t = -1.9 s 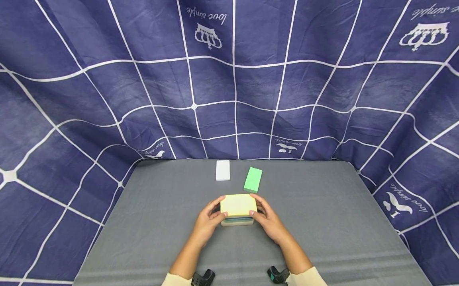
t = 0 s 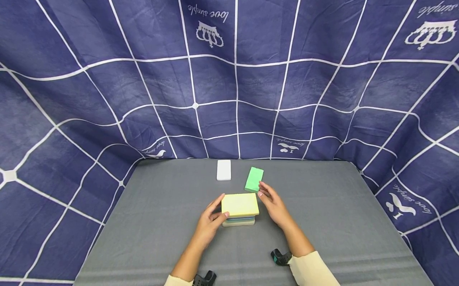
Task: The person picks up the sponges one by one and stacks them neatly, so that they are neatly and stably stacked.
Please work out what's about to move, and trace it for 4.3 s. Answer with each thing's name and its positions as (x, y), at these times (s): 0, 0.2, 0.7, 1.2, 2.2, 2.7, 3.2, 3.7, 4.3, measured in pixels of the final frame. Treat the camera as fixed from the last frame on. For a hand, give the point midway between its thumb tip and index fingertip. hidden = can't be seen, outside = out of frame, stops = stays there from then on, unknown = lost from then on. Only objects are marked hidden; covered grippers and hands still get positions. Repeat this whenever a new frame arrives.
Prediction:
right hand: (257, 189) (257, 188) (256, 185) (254, 185) (261, 182) (260, 184) (256, 182) stops

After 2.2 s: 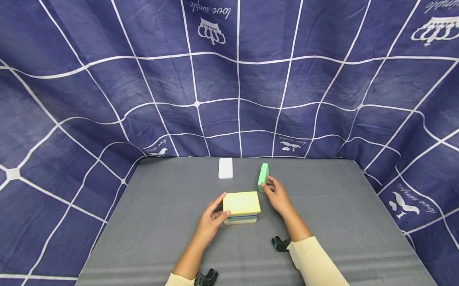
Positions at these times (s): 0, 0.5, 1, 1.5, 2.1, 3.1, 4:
green sponge: (263, 177) (254, 177) (254, 178) (254, 177) (254, 179) (258, 181) (262, 176)

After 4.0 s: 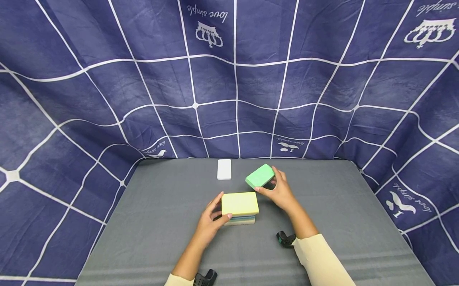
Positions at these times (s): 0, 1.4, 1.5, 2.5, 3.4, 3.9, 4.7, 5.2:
green sponge: (260, 176) (249, 191) (248, 192) (248, 198) (242, 201) stops
right hand: (263, 178) (251, 195) (250, 196) (255, 197) (249, 203) (248, 203) stops

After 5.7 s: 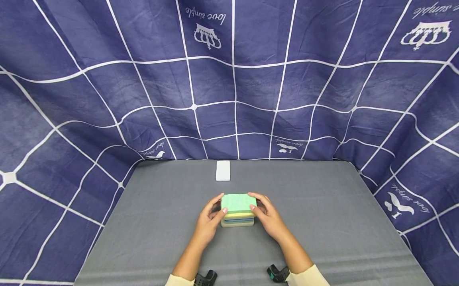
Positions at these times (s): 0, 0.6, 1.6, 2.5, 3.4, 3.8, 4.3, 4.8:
left hand: (223, 204) (221, 204) (214, 195) (209, 182) (213, 177) (215, 174) stops

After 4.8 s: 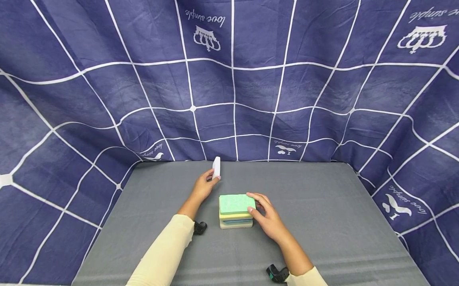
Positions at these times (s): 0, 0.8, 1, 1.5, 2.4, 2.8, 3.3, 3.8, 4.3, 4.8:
white sponge: (217, 168) (214, 169) (215, 169) (216, 170) (210, 166) (213, 166) (220, 169) (228, 178) (233, 190) (236, 199)
left hand: (213, 174) (209, 174) (208, 175) (209, 176) (205, 175) (206, 175) (210, 178) (212, 183) (216, 192) (220, 200)

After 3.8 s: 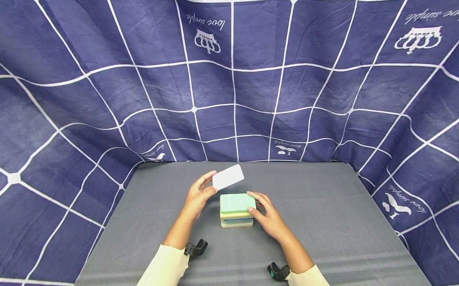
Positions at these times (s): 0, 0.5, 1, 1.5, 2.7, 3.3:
white sponge: (228, 177) (233, 188) (236, 197) stops
left hand: (213, 183) (217, 191) (221, 199) stops

